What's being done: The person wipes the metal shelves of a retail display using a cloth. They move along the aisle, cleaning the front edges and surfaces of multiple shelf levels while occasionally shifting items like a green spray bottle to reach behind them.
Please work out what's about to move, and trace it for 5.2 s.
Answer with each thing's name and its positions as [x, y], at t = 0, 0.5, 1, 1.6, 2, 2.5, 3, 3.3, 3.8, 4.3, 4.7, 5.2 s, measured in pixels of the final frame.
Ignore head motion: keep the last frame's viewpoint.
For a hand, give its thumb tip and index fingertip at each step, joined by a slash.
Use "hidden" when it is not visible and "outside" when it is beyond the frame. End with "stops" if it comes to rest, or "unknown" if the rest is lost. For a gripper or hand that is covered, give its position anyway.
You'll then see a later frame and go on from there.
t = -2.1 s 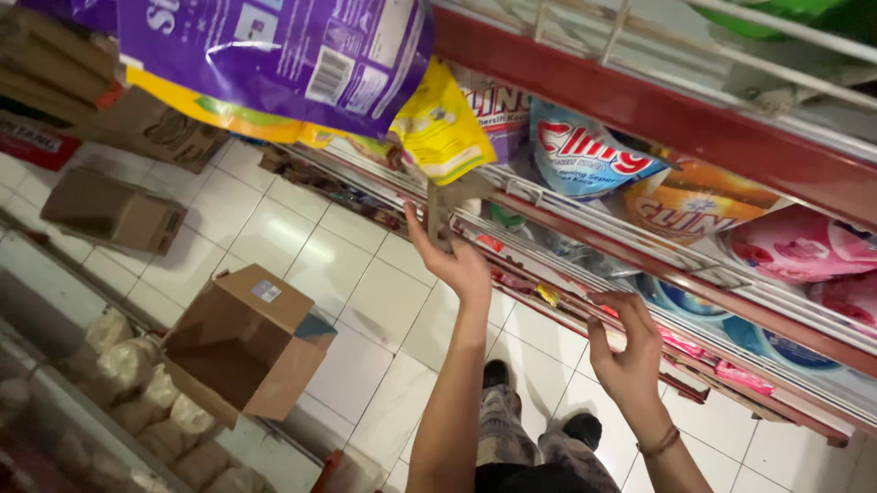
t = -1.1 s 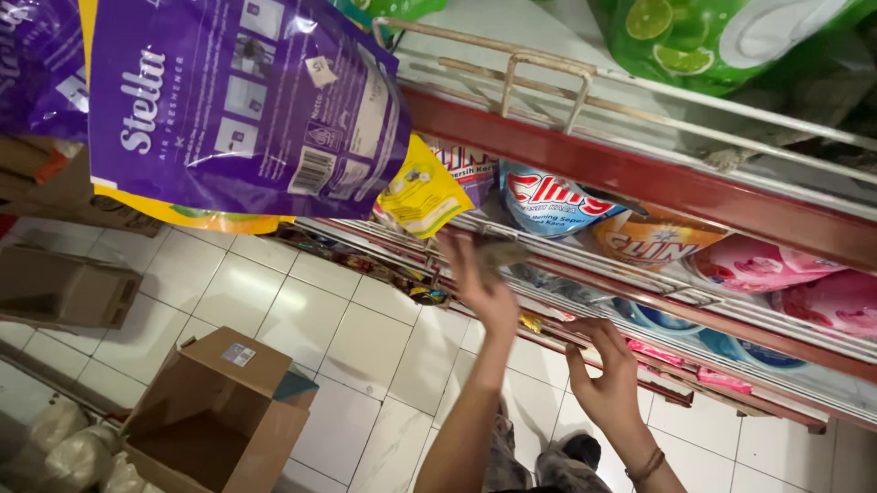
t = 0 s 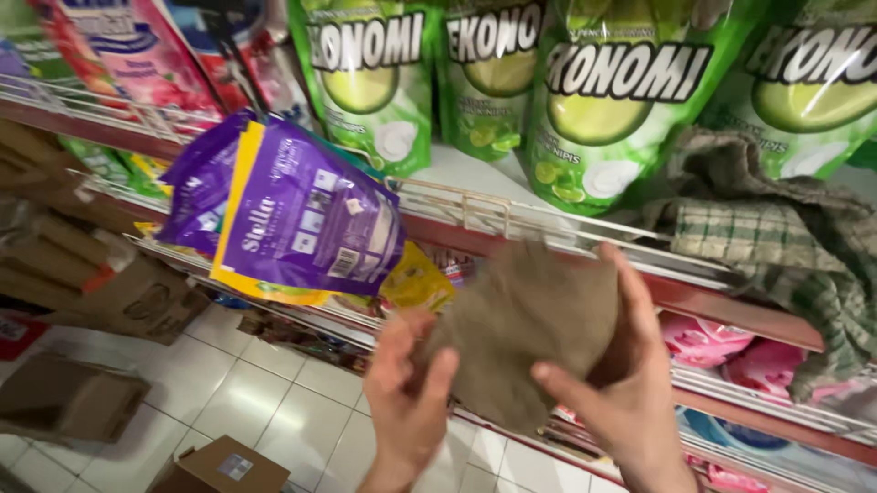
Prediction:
plain brown cloth: [528, 326] [463, 214] [471, 235] stops
green checkered cloth: [767, 240] [767, 240] [766, 248] outside outside hidden hidden hidden hidden hidden hidden outside
left hand: [450, 360]/[425, 326] [427, 238]/[407, 197] [556, 317]/[555, 285] outside outside unknown
right hand: [542, 372]/[609, 263] [685, 312]/[732, 271] [785, 316]/[789, 285] outside outside unknown

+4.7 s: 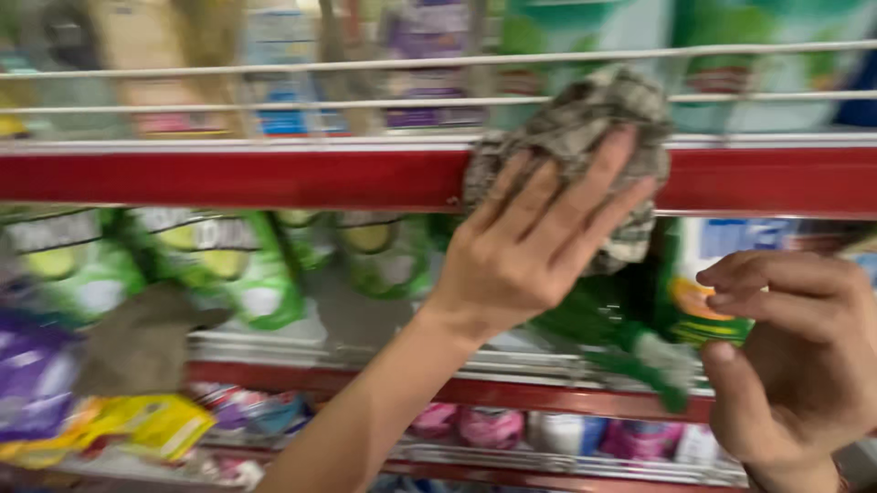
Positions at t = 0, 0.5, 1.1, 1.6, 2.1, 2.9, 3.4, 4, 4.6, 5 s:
green checkered cloth: [575, 157] [68, 145] [27, 188] [14, 185] [103, 179] outside outside [164, 181] [138, 182] [469, 140]
left hand: [591, 207]/[650, 181] [136, 189]/[51, 128] [45, 195]/outside [52, 208]/[42, 163] [159, 203]/[150, 160] outside outside [179, 213]/[153, 172] [198, 208]/[181, 153] [513, 189]/[543, 142]
right hand: [712, 329]/[734, 308] [287, 286]/[268, 250] [232, 187]/[201, 171] [239, 196]/[213, 204] [246, 198]/[214, 199] [217, 195]/[170, 169] [235, 202]/[190, 181] [271, 197]/[258, 189] [225, 188]/[168, 147] [586, 225]/[557, 184]

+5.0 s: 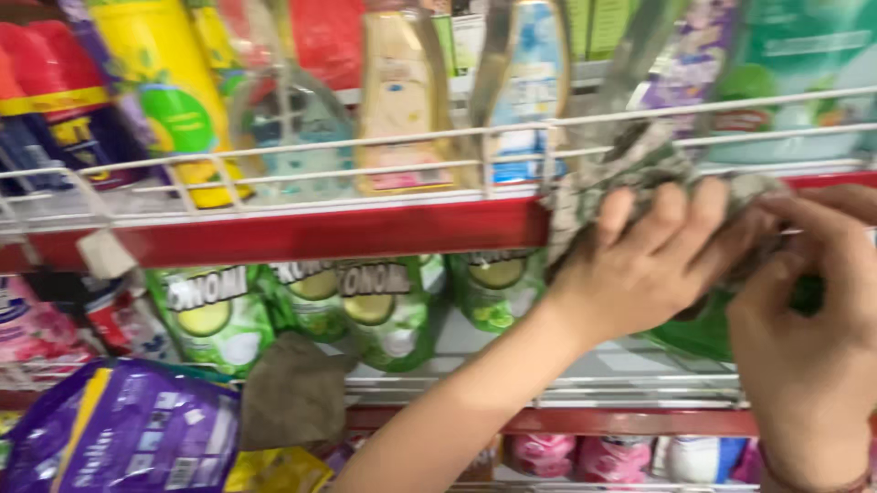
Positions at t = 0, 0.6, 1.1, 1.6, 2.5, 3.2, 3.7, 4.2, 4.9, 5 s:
green checkered cloth: [651, 205] [663, 223] [558, 411] [630, 465] outside outside outside outside [530, 466] [487, 460]
left hand: [707, 247]/[744, 203] [690, 278]/[737, 245] [590, 442]/[616, 407] [639, 489]/[681, 463] outside outside outside outside [543, 476]/[560, 461] [497, 468]/[505, 458]
right hand: [804, 276]/[774, 240] [848, 291]/[869, 249] [800, 447]/[826, 444] outside outside outside outside outside outside outside

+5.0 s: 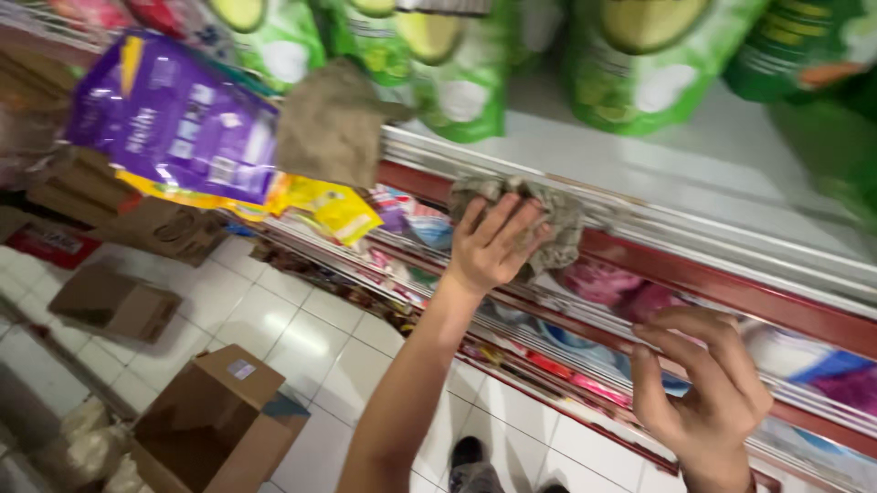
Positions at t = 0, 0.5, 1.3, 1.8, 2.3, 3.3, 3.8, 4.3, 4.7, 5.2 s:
green checkered cloth: [521, 222] [418, 192] [428, 240] [431, 227] [630, 269] outside outside [841, 446] outside outside
left hand: [529, 232]/[541, 225] [399, 202]/[397, 163] [445, 246]/[457, 201] [438, 249]/[453, 203] [666, 301]/[701, 274] outside outside [840, 470]/outside outside outside
right hand: [643, 343]/[650, 330] [535, 256]/[544, 208] [552, 280]/[537, 253] [546, 283]/[535, 255] [636, 368]/[686, 400] outside outside outside outside outside

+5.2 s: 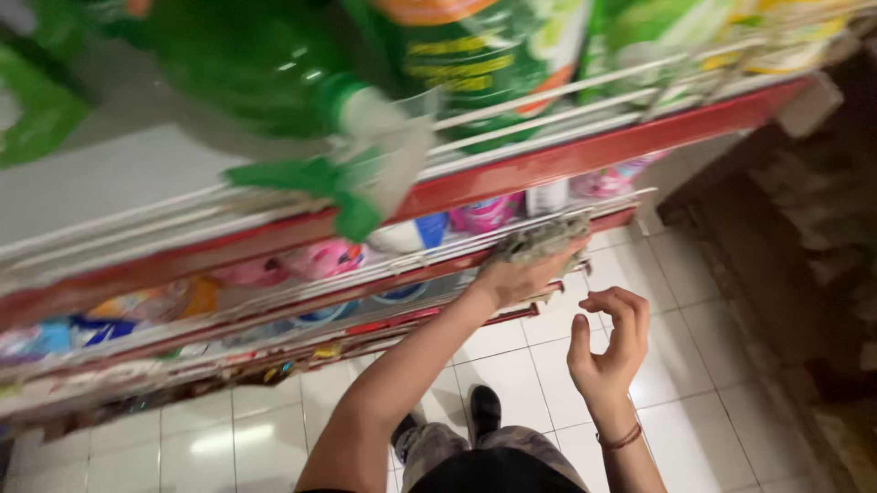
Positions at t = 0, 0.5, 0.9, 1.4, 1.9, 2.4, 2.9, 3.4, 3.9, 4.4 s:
green checkered cloth: [541, 244] [368, 293] [279, 314] [166, 349] [39, 402] [147, 372] [107, 381] [69, 385] [48, 428] [132, 372]
left hand: [559, 272]/[582, 237] [379, 309]/[393, 291] [278, 345]/[292, 331] [164, 374]/[190, 342] [52, 416]/[37, 391] [169, 387]/[152, 354] [149, 392]/[121, 361] [102, 399]/[95, 375] [77, 442]/[48, 417] [136, 388]/[127, 361]
right hand: [583, 315]/[591, 301] [391, 329]/[385, 314] [270, 363]/[257, 349] [199, 387]/[182, 365] [195, 380]/[165, 339] [216, 382]/[195, 358] [214, 379]/[192, 354] [213, 378]/[189, 354] [221, 375]/[199, 350] [220, 376]/[198, 351]

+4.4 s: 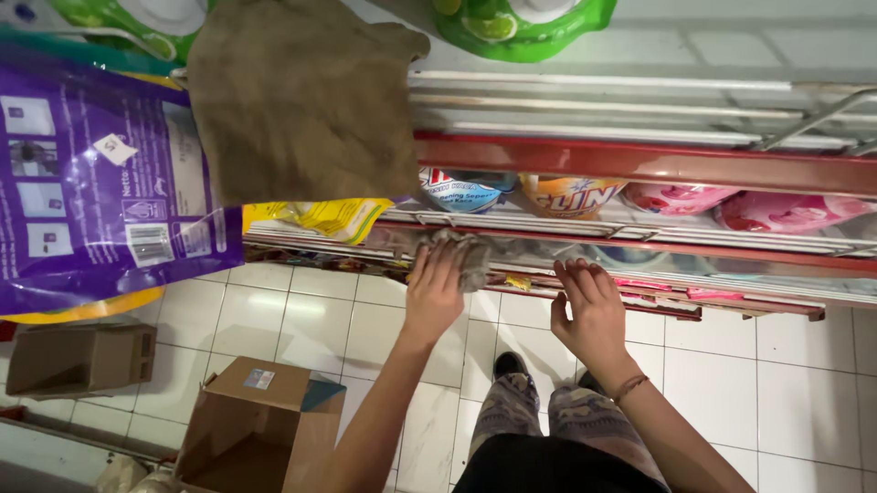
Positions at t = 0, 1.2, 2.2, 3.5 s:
green checkered cloth: [459, 257] [822, 278] outside outside
left hand: [455, 274]/[462, 246] [824, 285]/[865, 264] outside unknown
right hand: [563, 295]/[559, 263] outside outside outside

